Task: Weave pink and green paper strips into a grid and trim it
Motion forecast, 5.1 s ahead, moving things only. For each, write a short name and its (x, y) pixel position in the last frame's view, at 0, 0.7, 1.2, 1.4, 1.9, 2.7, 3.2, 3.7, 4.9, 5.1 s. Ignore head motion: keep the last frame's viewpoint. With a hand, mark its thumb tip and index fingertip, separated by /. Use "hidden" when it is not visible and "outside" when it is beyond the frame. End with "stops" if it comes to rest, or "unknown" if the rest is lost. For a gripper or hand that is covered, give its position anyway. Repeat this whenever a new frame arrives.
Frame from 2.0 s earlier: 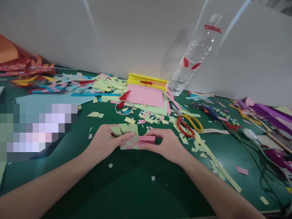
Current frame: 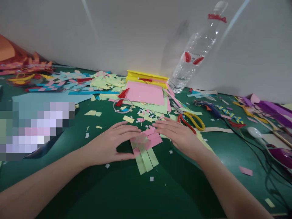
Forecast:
pink and green woven paper grid: (144, 148) (143, 152) (143, 153) (144, 153) (144, 153) (144, 153) (144, 153) stops
left hand: (135, 158)/(144, 136) (135, 154)/(145, 142) (136, 155)/(140, 151) (137, 154)/(138, 152) (136, 153)/(139, 155) (135, 149)/(137, 149) (136, 151)/(137, 148) (136, 153)/(137, 150) (136, 146)/(134, 138) (134, 144)/(132, 137)
right hand: (168, 133)/(152, 132) (149, 154)/(144, 142) (150, 152)/(146, 149) (150, 151)/(147, 151) (150, 151)/(147, 150) (149, 150)/(144, 145) (148, 151)/(142, 144) (148, 150)/(143, 145) (142, 150)/(138, 141) (143, 150)/(137, 140)

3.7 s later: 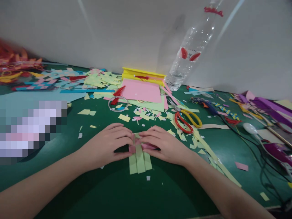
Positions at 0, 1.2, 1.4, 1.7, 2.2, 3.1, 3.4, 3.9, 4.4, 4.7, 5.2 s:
left hand: (132, 152)/(133, 149) (131, 145)/(130, 137) (130, 144)/(128, 136) (131, 143)/(129, 137) (130, 138)/(130, 136) (129, 139)/(130, 138) (130, 138)/(133, 137) (131, 145)/(129, 144) (132, 149)/(130, 145) stops
right hand: (144, 149)/(139, 144) (137, 149)/(133, 140) (138, 149)/(133, 139) (138, 154)/(133, 143) (136, 153)/(132, 142) (137, 153)/(135, 144) (137, 153)/(136, 145) (137, 154)/(135, 146) (137, 147)/(136, 148) (136, 151)/(137, 150) (136, 162)/(138, 149)

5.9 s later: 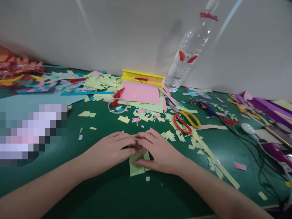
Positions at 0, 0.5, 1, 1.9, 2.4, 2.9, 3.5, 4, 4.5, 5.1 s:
pink and green woven paper grid: (138, 156) (139, 155) (137, 147) stops
thin roll of tape: (117, 106) (117, 106) (117, 106) (116, 111) (125, 121) (122, 126) (122, 128) (130, 133) (130, 134) (131, 136)
left hand: (129, 153)/(135, 155) (132, 156)/(135, 154) (132, 149)/(137, 144) (117, 121)/(120, 121) (128, 134)/(132, 132) (130, 137)/(131, 137) (131, 139)/(130, 137) (135, 147)/(137, 146) (135, 145)/(138, 146) (134, 147)/(136, 152)
right hand: (135, 163)/(136, 147) (138, 160)/(134, 144) (141, 155)/(136, 139) (145, 143)/(138, 133) (140, 152)/(133, 129) (141, 151)/(133, 136) (141, 152)/(132, 139) (140, 145)/(139, 148) (142, 144)/(140, 149) (143, 145)/(142, 153)

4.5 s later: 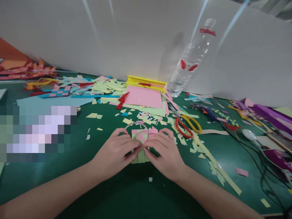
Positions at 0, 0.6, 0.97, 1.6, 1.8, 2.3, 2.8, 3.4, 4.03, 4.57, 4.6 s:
thin roll of tape: (136, 134) (137, 136) (139, 140) (118, 114) stops
left hand: (139, 145)/(142, 147) (139, 147)/(140, 152) (137, 148)/(139, 155) (120, 123)/(126, 112) (133, 137)/(141, 135) (139, 145)/(145, 147) (138, 145)/(140, 149) (135, 140)/(142, 135) (136, 144)/(142, 139) stops
right hand: (147, 145)/(145, 150) (147, 146)/(146, 153) (146, 149)/(144, 156) (148, 143)/(143, 144) (148, 142)/(143, 143) (147, 145)/(150, 148) (144, 150)/(149, 150) (151, 144)/(150, 147) (143, 169)/(143, 163) (143, 164)/(142, 160) (143, 164)/(142, 159)

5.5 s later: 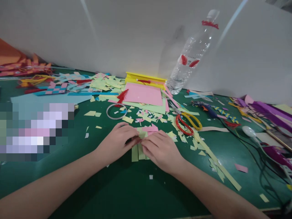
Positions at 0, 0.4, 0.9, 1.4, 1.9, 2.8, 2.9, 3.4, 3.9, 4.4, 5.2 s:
left hand: (139, 138)/(140, 139) (138, 138)/(139, 139) (136, 138)/(138, 140) (137, 139)/(141, 138) (138, 149)/(138, 143) (141, 151)/(143, 137) (140, 151)/(143, 137) (141, 150)/(143, 138) (141, 151)/(139, 144) (141, 151)/(144, 137) (140, 151)/(136, 146)

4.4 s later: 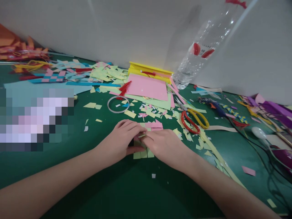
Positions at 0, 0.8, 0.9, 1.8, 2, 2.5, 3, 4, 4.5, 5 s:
left hand: (143, 147)/(147, 134) (143, 148)/(138, 142) (143, 148)/(137, 142) (142, 148)/(146, 134) (142, 149)/(145, 135) (143, 149)/(146, 133) (143, 147)/(139, 141) (142, 146)/(145, 133) stops

